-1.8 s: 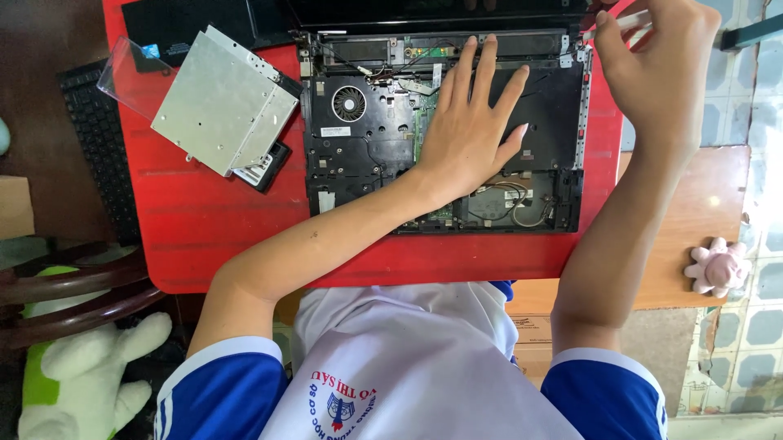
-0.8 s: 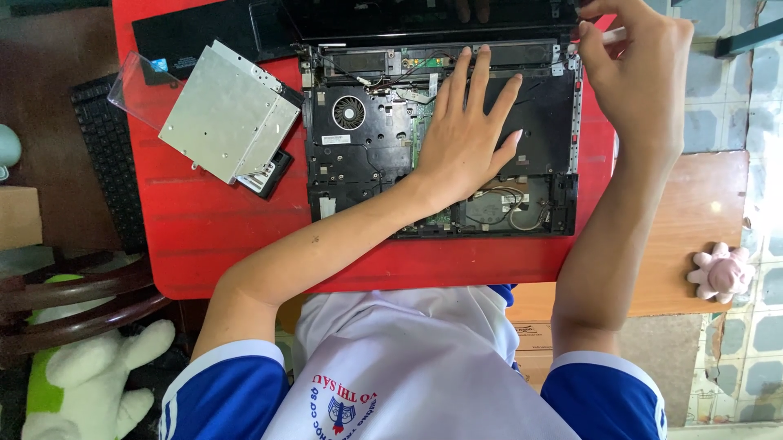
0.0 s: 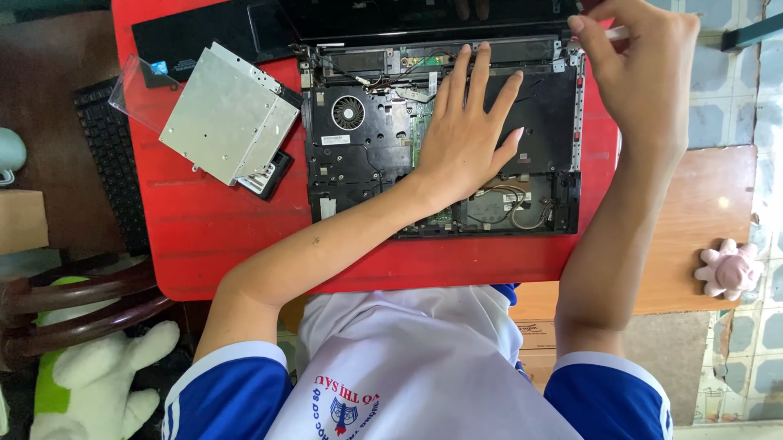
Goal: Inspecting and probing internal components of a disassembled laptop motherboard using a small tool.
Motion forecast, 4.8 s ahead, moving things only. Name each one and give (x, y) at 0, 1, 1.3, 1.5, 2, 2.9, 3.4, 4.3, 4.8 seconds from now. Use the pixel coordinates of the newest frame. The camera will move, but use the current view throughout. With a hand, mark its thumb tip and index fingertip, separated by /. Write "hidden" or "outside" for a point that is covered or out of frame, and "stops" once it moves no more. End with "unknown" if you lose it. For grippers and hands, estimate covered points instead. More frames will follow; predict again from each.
small silver screwdriver: (615, 34) (624, 38) (627, 38) (627, 36) (622, 39) (630, 37) (630, 37) (634, 37) (627, 44)
right hand: (579, 14)/(582, 31) (608, 36)/(590, 26) (601, 27)/(594, 19) (609, 38)/(596, 21) (604, 43)/(592, 21) (608, 38)/(601, 16) (607, 43)/(607, 13) (604, 16)/(600, 14) (605, 56)/(598, 20)

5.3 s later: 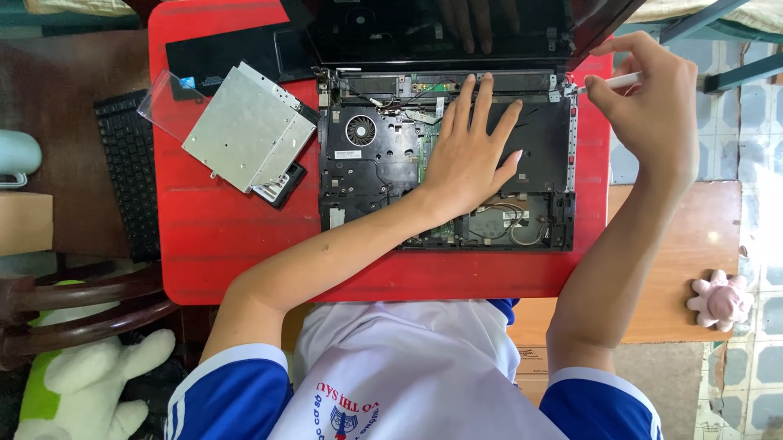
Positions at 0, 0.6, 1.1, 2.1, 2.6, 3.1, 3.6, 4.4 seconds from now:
small silver screwdriver: (618, 81) (621, 79) (607, 79) (623, 71) (623, 73) (615, 78) (623, 75) (576, 82)
left hand: (519, 150)/(516, 101) (520, 150)/(517, 101) (520, 150)/(517, 101) (520, 150)/(517, 101) (520, 150)/(516, 101) (520, 150)/(517, 100) (482, 168)/(497, 118) (409, 132)/(418, 103)
right hand: (596, 82)/(595, 61) (598, 71)/(598, 60) (604, 46)/(601, 70) (603, 60)/(607, 56) (595, 69)/(602, 66) (589, 82)/(582, 76) (583, 56)/(593, 65) (544, 79)/(557, 67)

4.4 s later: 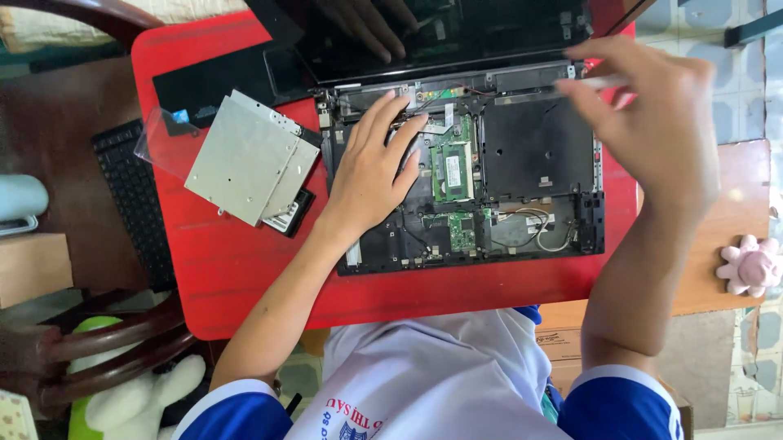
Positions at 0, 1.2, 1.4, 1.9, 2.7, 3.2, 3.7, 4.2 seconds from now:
small silver screwdriver: (597, 83) (385, 90) (381, 89) (379, 79) (379, 92) (378, 91) (394, 88) (397, 88)
left hand: (416, 150)/(424, 119) (376, 130)/(366, 105) (380, 132)/(374, 104) stops
right hand: (560, 82)/(574, 68) (397, 90)/(410, 84) (396, 89)/(412, 85) (395, 83)/(385, 71) (395, 90)/(402, 87) (406, 89)/(398, 84) (412, 87)/(418, 80) (423, 81)/(427, 83)

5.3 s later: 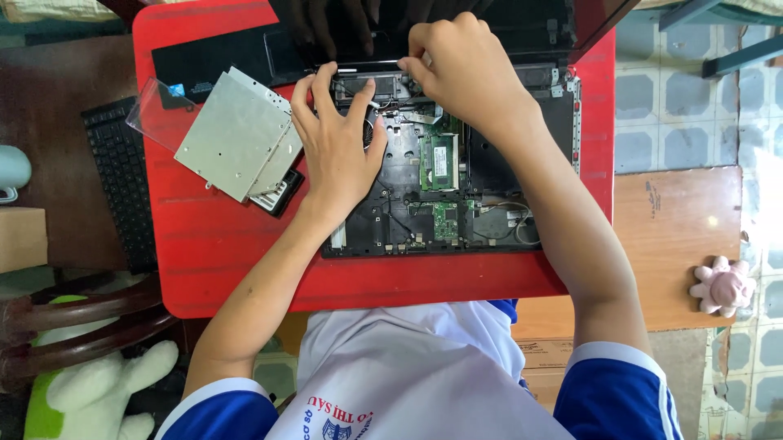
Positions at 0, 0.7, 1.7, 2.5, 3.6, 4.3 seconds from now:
right hand: (405, 62)/(425, 61) (426, 74)/(395, 50) (416, 77)/(404, 60) (409, 71)/(414, 70) (413, 76)/(406, 59) (409, 66)/(416, 67)

